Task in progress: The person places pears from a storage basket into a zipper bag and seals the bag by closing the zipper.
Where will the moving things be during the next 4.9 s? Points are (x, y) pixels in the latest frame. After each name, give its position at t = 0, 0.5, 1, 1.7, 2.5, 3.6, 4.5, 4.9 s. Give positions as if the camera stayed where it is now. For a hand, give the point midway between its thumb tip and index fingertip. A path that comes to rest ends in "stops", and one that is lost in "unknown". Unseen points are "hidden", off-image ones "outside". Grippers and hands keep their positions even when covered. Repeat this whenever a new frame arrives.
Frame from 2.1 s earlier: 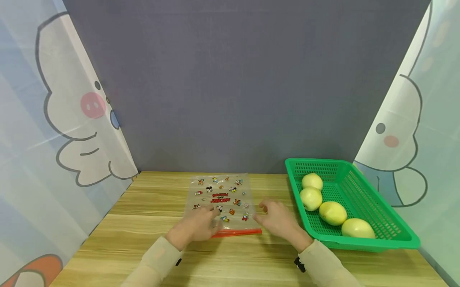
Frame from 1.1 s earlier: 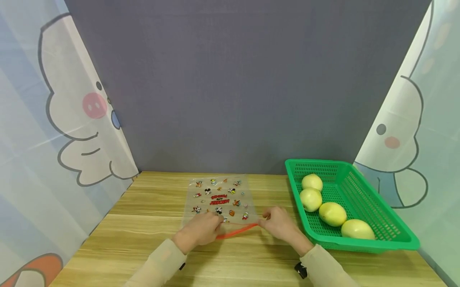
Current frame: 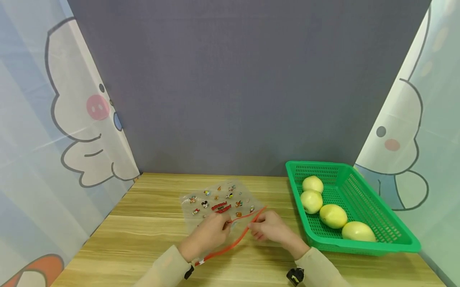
clear cartoon-print zipper bag with red seal: (219, 211) (218, 208) (209, 215) (221, 214) (225, 224) stops
left hand: (228, 234) (237, 225) (235, 207) (214, 188) (222, 197) (219, 191) (222, 188) (220, 187)
right hand: (250, 234) (249, 231) (249, 228) (256, 221) (254, 220) (260, 209) (265, 215) (276, 216)

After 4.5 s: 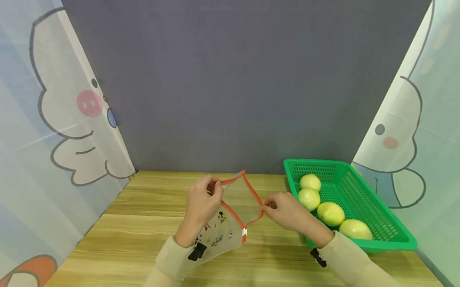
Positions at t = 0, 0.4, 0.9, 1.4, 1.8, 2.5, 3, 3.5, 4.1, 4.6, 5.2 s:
yellow pear: (331, 214) (331, 214) (331, 214) (331, 214) (331, 214) (329, 213) (329, 213) (327, 214) (322, 217) (316, 222) (315, 214)
right hand: (263, 214) (274, 215) (288, 215) (304, 215) (315, 214) (327, 216) (327, 217) (325, 219) (322, 222) (313, 229) (314, 221)

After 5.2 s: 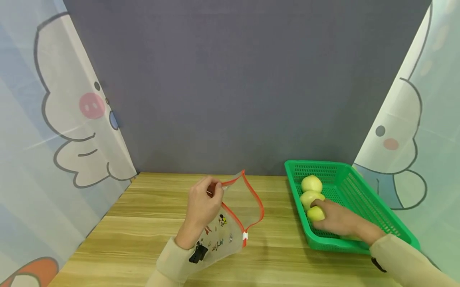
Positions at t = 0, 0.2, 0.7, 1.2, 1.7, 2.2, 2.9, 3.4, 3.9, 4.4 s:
yellow pear: (317, 215) (317, 212) (317, 206) (315, 201) (308, 197) (295, 193) (279, 194) (267, 196) (259, 202) (253, 202)
right hand: (316, 222) (315, 218) (314, 208) (311, 201) (303, 195) (290, 190) (272, 193) (260, 196) (248, 201) (243, 202)

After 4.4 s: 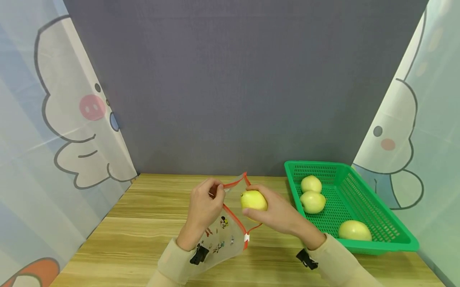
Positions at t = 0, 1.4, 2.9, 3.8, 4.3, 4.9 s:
yellow pear: (254, 203) (207, 224) stops
right hand: (244, 203) (256, 214) (302, 208) (328, 209) (335, 214) (338, 223)

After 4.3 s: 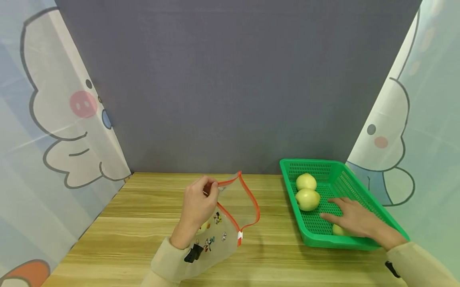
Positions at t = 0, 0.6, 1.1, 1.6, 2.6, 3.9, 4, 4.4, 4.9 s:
yellow pear: (341, 230) (341, 230) (342, 227) (341, 222) (338, 214) (319, 201) (317, 201) (311, 197) (299, 195)
right hand: (329, 211) (333, 220) (335, 229) unknown

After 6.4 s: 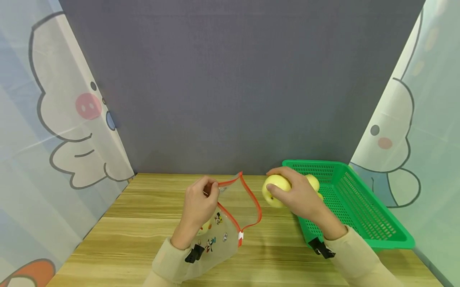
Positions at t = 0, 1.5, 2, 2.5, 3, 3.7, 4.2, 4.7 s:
yellow pear: (277, 191) (256, 206) (254, 206) (251, 208) (247, 212) (206, 239) stops
right hand: (268, 185) (245, 203) (244, 202) (241, 202) (240, 200) (239, 202) (241, 204) (253, 207)

